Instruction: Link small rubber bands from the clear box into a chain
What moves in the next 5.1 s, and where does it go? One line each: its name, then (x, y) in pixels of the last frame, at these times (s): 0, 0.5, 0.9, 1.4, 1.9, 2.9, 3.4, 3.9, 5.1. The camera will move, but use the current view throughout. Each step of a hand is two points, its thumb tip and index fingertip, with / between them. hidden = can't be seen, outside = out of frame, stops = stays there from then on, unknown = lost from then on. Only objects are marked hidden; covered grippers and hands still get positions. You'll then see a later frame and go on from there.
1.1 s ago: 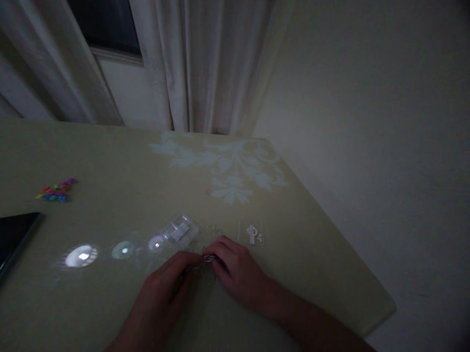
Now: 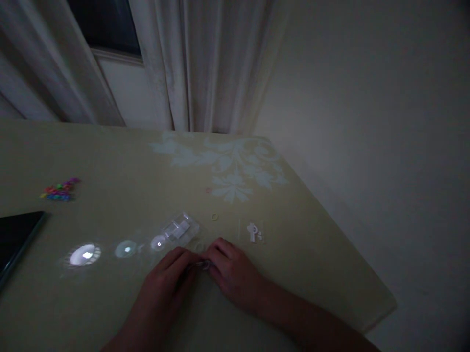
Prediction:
pile of small pastel rubber bands: (203, 264) (211, 254) (213, 247) (211, 254) (212, 258) (211, 255) (211, 255) (203, 270) (206, 260)
left hand: (196, 266)/(204, 264) (188, 271)/(199, 258) (187, 268)/(203, 256) (193, 271)/(212, 267) (196, 269)/(204, 255) (195, 289)/(207, 274) (196, 285)/(202, 281) (186, 274)/(195, 266) (185, 273)/(205, 258)
right hand: (205, 267)/(198, 264) (226, 251)/(205, 241) (215, 207)/(204, 196) (219, 242)/(203, 236) (220, 255)/(208, 248) (224, 259)/(225, 256) (225, 261)/(223, 258) (208, 268)/(202, 260) (209, 268)/(206, 265)

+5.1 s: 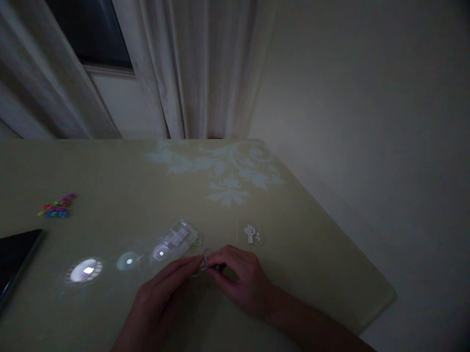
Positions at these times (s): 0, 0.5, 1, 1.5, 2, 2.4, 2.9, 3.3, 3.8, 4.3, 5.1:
pile of small pastel rubber bands: (203, 266) (194, 279) stops
bunch of light blue rubber bands: hidden (199, 276) (176, 259) (171, 258) (172, 255) (179, 259) (196, 270) (194, 272) (196, 272) (196, 276) (176, 264)
left hand: (185, 280)/(203, 264) (190, 281)/(204, 266) (173, 264)/(180, 254) (167, 262)/(175, 252) (167, 258)/(175, 248) (174, 264)/(182, 255) (194, 275)/(198, 273) (192, 275)/(196, 270) (188, 277)/(201, 265) (189, 277)/(200, 269) (173, 264)/(179, 255)
right hand: (208, 273)/(205, 271) (206, 286)/(198, 288) (193, 297)/(188, 281) (194, 289)/(194, 276) (184, 271)/(187, 267) (203, 266)/(202, 262) (208, 270)/(205, 268) (207, 275)/(198, 275) (202, 275)/(202, 273) (202, 277)/(202, 270) (208, 254)/(209, 251)

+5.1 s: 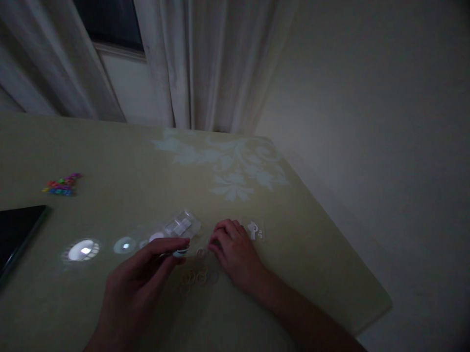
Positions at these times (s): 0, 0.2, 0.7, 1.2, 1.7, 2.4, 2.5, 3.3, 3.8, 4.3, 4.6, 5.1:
bunch of light blue rubber bands: (180, 253) (181, 255) (197, 267) (188, 261) (187, 260) (191, 262) (194, 264) (177, 253) (174, 251) (185, 256) (192, 263) (195, 264)
left hand: (177, 253)/(183, 244) (178, 255)/(183, 248) (188, 268)/(202, 260) (184, 263)/(191, 254) (180, 261)/(189, 253) (185, 261)/(195, 255) (189, 265)/(198, 258) (179, 253)/(183, 246) (173, 251)/(180, 245) (179, 256)/(185, 250) (185, 260)/(195, 256) (182, 260)/(195, 255)
right hand: (209, 246)/(211, 243) (213, 245)/(213, 245) (203, 263)/(202, 269) (210, 270)/(208, 270) (204, 280)/(202, 269) (218, 259)/(216, 258) (217, 257)/(215, 256) (196, 270)/(192, 265) (191, 274)/(191, 268) (209, 255)/(207, 253) (209, 254)/(209, 252) (202, 260)/(202, 258)

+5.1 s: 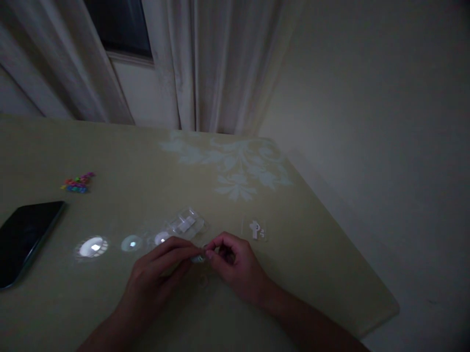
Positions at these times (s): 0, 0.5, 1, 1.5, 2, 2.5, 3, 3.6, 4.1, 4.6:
bunch of light blue rubber bands: (198, 259) (191, 245) (185, 232) stops
left hand: (187, 255)/(199, 251) (176, 244)/(194, 227) (173, 261)/(187, 266) (181, 259)/(194, 259) (188, 257)/(199, 254) (192, 257)/(201, 256) (190, 256)/(200, 253) (180, 269)/(189, 271) (181, 256)/(181, 258) (192, 267)/(200, 266)
right hand: (205, 255)/(205, 255) (215, 244)/(214, 244) (205, 264)/(208, 257) (211, 256)/(210, 253) (212, 255)/(213, 254) (215, 254)/(216, 253) (217, 252)/(217, 251) (228, 255)/(228, 254) (235, 256)/(235, 255) (221, 272)/(219, 269)

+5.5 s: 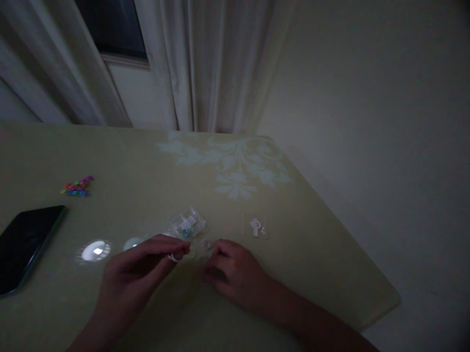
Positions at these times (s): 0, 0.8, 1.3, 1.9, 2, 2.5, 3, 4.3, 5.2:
bunch of white rubber bands: (175, 256) (204, 290) (154, 238) (169, 240) (177, 250) (184, 256) (198, 264) (190, 254) (189, 254)
left hand: (177, 254)/(180, 251) (203, 279)/(216, 279) (157, 236)/(154, 232) (173, 240)/(176, 232) (179, 248)/(183, 241) (186, 255)/(189, 250) (200, 261)/(204, 259) (189, 255)/(192, 252) (190, 254)/(189, 252)
right hand: (203, 281)/(202, 273) (210, 291)/(213, 285) (190, 270)/(191, 264) (206, 274)/(208, 271) (223, 251)/(226, 253) (233, 241)/(236, 245) (214, 266)/(216, 265) (210, 249)/(208, 244) (212, 254)/(212, 246)

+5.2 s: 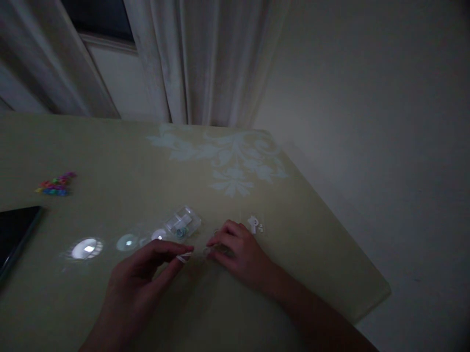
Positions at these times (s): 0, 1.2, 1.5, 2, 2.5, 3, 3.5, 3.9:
bunch of white rubber bands: (184, 256) (194, 223) stops
left hand: (185, 256)/(185, 254) (189, 225)/(195, 225) (183, 220)/(195, 222) (177, 225)/(197, 222) (173, 252)/(188, 253) (182, 252)/(186, 260) (203, 263)/(210, 266) (198, 266)/(211, 263)
right hand: (209, 254)/(208, 245) (220, 244)/(215, 245) (231, 235)/(226, 237) (222, 239)/(221, 241) (217, 256)/(217, 255) (213, 262)/(213, 258) (216, 263)/(219, 261) (209, 264)/(208, 263)

